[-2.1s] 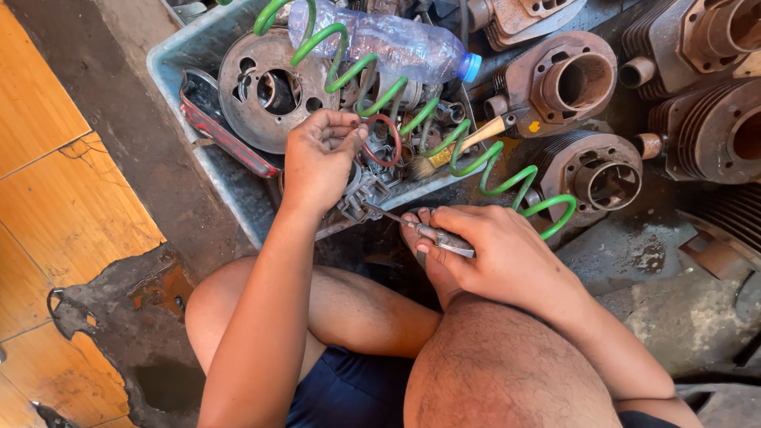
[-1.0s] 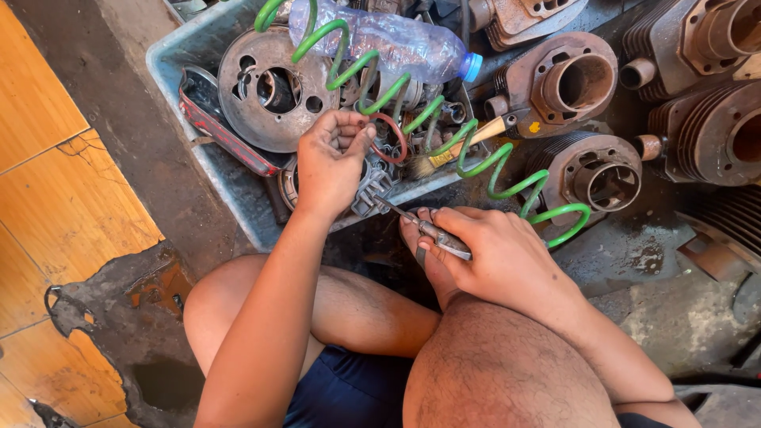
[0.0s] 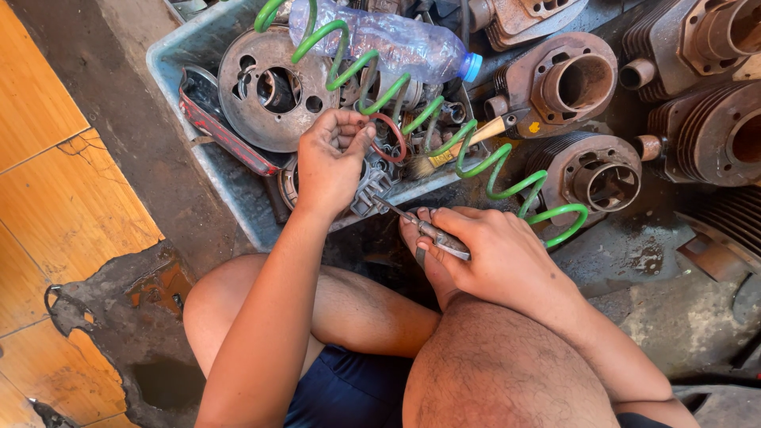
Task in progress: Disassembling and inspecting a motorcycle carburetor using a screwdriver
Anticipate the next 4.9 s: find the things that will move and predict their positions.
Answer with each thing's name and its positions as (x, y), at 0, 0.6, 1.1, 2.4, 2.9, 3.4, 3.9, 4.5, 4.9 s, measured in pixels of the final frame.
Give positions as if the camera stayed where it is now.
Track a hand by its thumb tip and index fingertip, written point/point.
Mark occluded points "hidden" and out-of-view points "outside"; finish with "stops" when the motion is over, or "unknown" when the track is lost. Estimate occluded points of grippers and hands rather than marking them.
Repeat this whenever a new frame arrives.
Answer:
left hand: (369, 129)/(366, 120) (338, 120)/(353, 132) (347, 148)/(350, 161) (368, 200)/(366, 163) (364, 194)/(366, 161) stops

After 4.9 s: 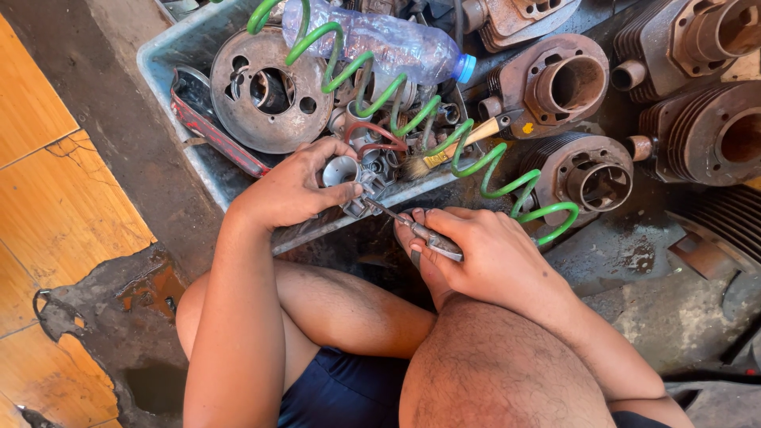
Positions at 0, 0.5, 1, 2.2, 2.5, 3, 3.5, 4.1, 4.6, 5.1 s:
silver carburetor with red hose: (353, 182) (353, 182) (347, 192) (415, 199) (432, 181) (451, 189) (464, 187) (447, 192) (346, 121) (378, 149)
metal air blow gun with green coiled hose: (434, 239) (434, 239) (439, 242) (512, 183) (513, 178) (527, 185) (532, 184) (512, 194) (521, 191) (535, 154)
left hand: (356, 193)/(359, 163) (356, 194)/(358, 165) (345, 220)/(348, 174) (412, 231)/(408, 186) (421, 225)/(427, 199) (422, 234)/(436, 262) (454, 257)/(454, 240) (434, 242)/(430, 168) (294, 135)/(344, 106) (358, 149)/(365, 126)
right hand: (416, 244)/(428, 238) (416, 243)/(428, 236) (426, 255)/(429, 239) (477, 196)/(490, 183) (476, 199)/(492, 178) (485, 213)/(497, 178) (486, 219)/(504, 184) (479, 225)/(491, 193) (499, 197)/(484, 199) (523, 157)/(521, 152)

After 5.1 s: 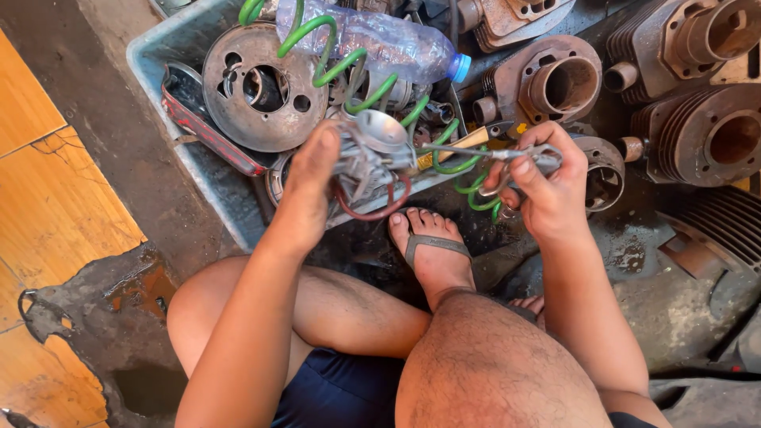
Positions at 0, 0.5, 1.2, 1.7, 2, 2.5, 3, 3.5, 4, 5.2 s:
silver carburetor with red hose: (370, 151) (396, 172) (391, 169) (395, 171) (397, 178) (394, 170) stops
metal air blow gun with green coiled hose: (526, 156) (522, 159) (507, 167) (507, 169) (503, 174) stops
left hand: (350, 151)/(356, 127) (414, 200)/(370, 136) (415, 200)/(363, 135) (422, 205)/(371, 132) (426, 204)/(378, 144) (417, 201)/(372, 161) (413, 197)/(365, 158) (412, 197)/(365, 153) (408, 192)/(365, 152) (406, 190)/(365, 154)
right hand: (514, 159)/(512, 154) (520, 156)/(514, 163) (505, 167)/(501, 169) (504, 170)/(502, 170) (500, 173)/(498, 173) (500, 171)/(500, 173) (496, 170)/(501, 177) stops

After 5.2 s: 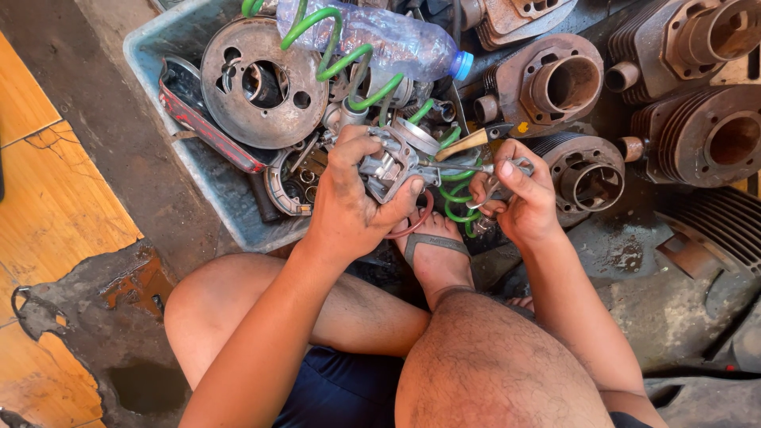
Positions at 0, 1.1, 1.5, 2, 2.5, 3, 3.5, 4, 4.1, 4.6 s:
silver carburetor with red hose: (396, 160) (367, 146) (356, 130) (349, 139) (355, 139) (353, 135) (350, 132) (333, 128) stops
metal air blow gun with green coiled hose: (505, 169) (538, 176) (537, 172) (504, 194) (506, 198) (503, 193) (502, 191) (507, 185) (504, 186) (500, 186)
left hand: (413, 185)/(372, 147) (388, 165)/(342, 101) (362, 147)/(333, 111) (315, 118)/(340, 118) (329, 115)/(351, 121) (330, 120)/(344, 129) (324, 111)/(344, 124) (292, 117)/(317, 108) (290, 118)/(310, 111) (292, 120)/(313, 106)
right hand: (501, 166)/(503, 172) (501, 165)/(524, 174) (506, 158)/(529, 174) (482, 187)/(512, 192) (477, 193)/(510, 198) (477, 182)/(512, 191) (476, 178)/(508, 189) (478, 171)/(510, 183) (476, 173)/(507, 184) (469, 175)/(504, 184)

